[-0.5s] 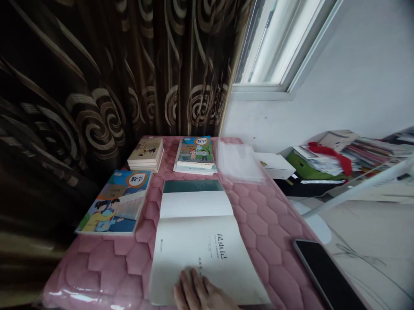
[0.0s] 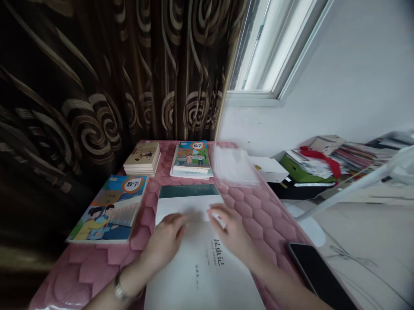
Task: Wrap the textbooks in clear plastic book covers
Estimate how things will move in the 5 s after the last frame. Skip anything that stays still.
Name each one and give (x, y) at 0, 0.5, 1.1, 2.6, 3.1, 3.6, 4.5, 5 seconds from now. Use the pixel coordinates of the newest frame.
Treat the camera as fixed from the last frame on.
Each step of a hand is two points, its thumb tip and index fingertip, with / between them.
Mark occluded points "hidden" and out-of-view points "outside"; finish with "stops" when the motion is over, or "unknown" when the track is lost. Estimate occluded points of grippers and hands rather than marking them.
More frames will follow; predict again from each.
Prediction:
green paperback book: (196, 241) (196, 234) (196, 230) (194, 233) (193, 233) (198, 233) (194, 229) (194, 233)
clear plastic book cover: (194, 237) (195, 230) (195, 227) (193, 230) (191, 229) (196, 229) (194, 225) (193, 230)
left hand: (187, 229)/(192, 225) (199, 211)/(194, 199) (198, 199)/(191, 185) (231, 212)/(221, 200) (231, 213)/(222, 202) (198, 207)/(190, 199) (177, 213)/(170, 202) (177, 212)/(170, 202)
right hand: (214, 216)/(207, 215) (216, 192)/(214, 189) (218, 195)/(214, 193) unknown

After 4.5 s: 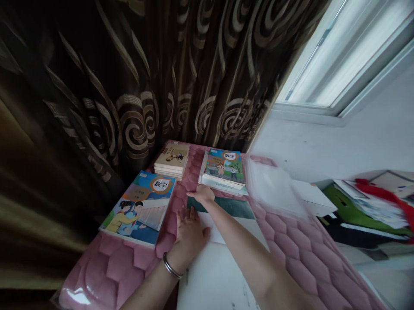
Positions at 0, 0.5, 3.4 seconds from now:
green paperback book: (223, 250) (223, 255) (213, 243)
clear plastic book cover: (222, 245) (222, 250) (213, 243)
left hand: (206, 227)/(198, 211) (207, 226)/(198, 212) (175, 232)/(173, 224)
right hand: (188, 193)/(198, 192) (212, 207)/(219, 212) (260, 225)/(254, 225)

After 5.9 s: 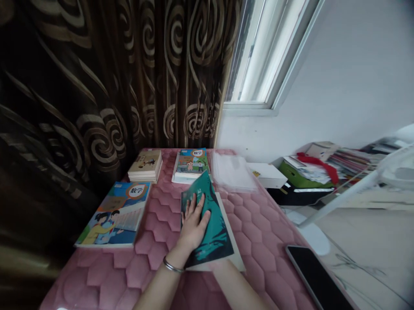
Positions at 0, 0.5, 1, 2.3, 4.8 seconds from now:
left hand: (206, 211)/(202, 196) (225, 225)/(219, 207) unknown

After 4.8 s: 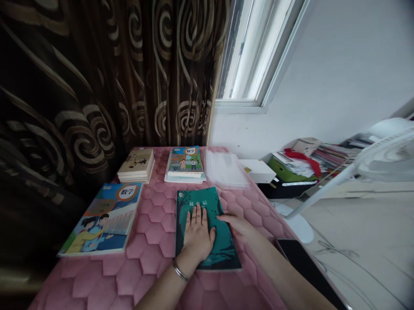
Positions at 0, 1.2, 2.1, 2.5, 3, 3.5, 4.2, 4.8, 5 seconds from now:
green paperback book: (204, 226) (195, 225) stops
clear plastic book cover: (204, 226) (195, 225) (196, 224) (195, 225) (195, 225) (192, 201) (190, 189) (192, 208) (193, 209)
right hand: (217, 218)/(212, 215) (203, 249)/(188, 245) (221, 262)/(212, 241) (238, 253)/(219, 243) (243, 248)/(225, 245) (229, 183)/(224, 185) (211, 162)/(207, 163) (222, 204)/(215, 203) (228, 248)/(219, 236)

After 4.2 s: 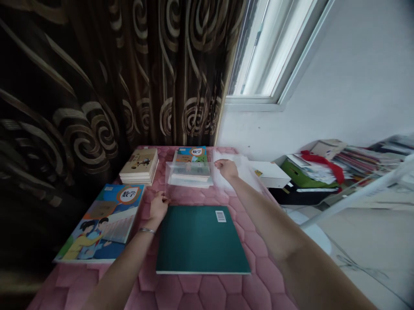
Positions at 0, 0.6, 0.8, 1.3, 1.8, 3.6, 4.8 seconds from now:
clear plastic book cover: (194, 194) (196, 214) (197, 217) (199, 225) (199, 225) (203, 195) (199, 199)
left hand: (167, 201)/(168, 196) (168, 200)/(168, 198) (167, 198)/(165, 194) (165, 271)/(174, 251) (162, 265)/(171, 254) (172, 177)/(172, 179) (170, 204)/(165, 193)
right hand: (219, 165)/(214, 165) (230, 216)/(223, 213) (237, 268)/(226, 252) (237, 271)/(226, 256) (238, 265)/(226, 256) (178, 222)/(175, 204) (178, 226)/(174, 209)

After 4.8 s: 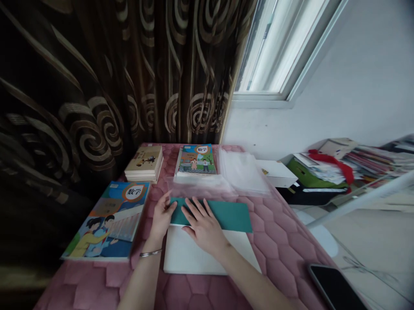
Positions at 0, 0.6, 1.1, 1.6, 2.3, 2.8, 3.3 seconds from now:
clear plastic book cover: (207, 198) (206, 193) (205, 192) (205, 189) stops
right hand: (185, 225)/(182, 208) (228, 198)/(235, 186) (235, 198)/(239, 185) (238, 197)/(239, 189) (236, 197)/(237, 190) (237, 202)/(235, 205) (237, 202)/(236, 207)

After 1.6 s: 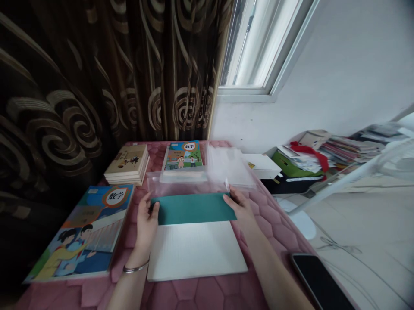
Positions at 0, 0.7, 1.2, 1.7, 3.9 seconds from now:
left hand: (157, 202)/(152, 193) (156, 202)/(151, 197) (157, 201)/(153, 198) (158, 202)/(154, 198) (160, 203)/(158, 201)
right hand: (223, 195)/(224, 186) (221, 196)/(222, 188) (222, 200)/(220, 203) (222, 200)/(222, 204) unknown

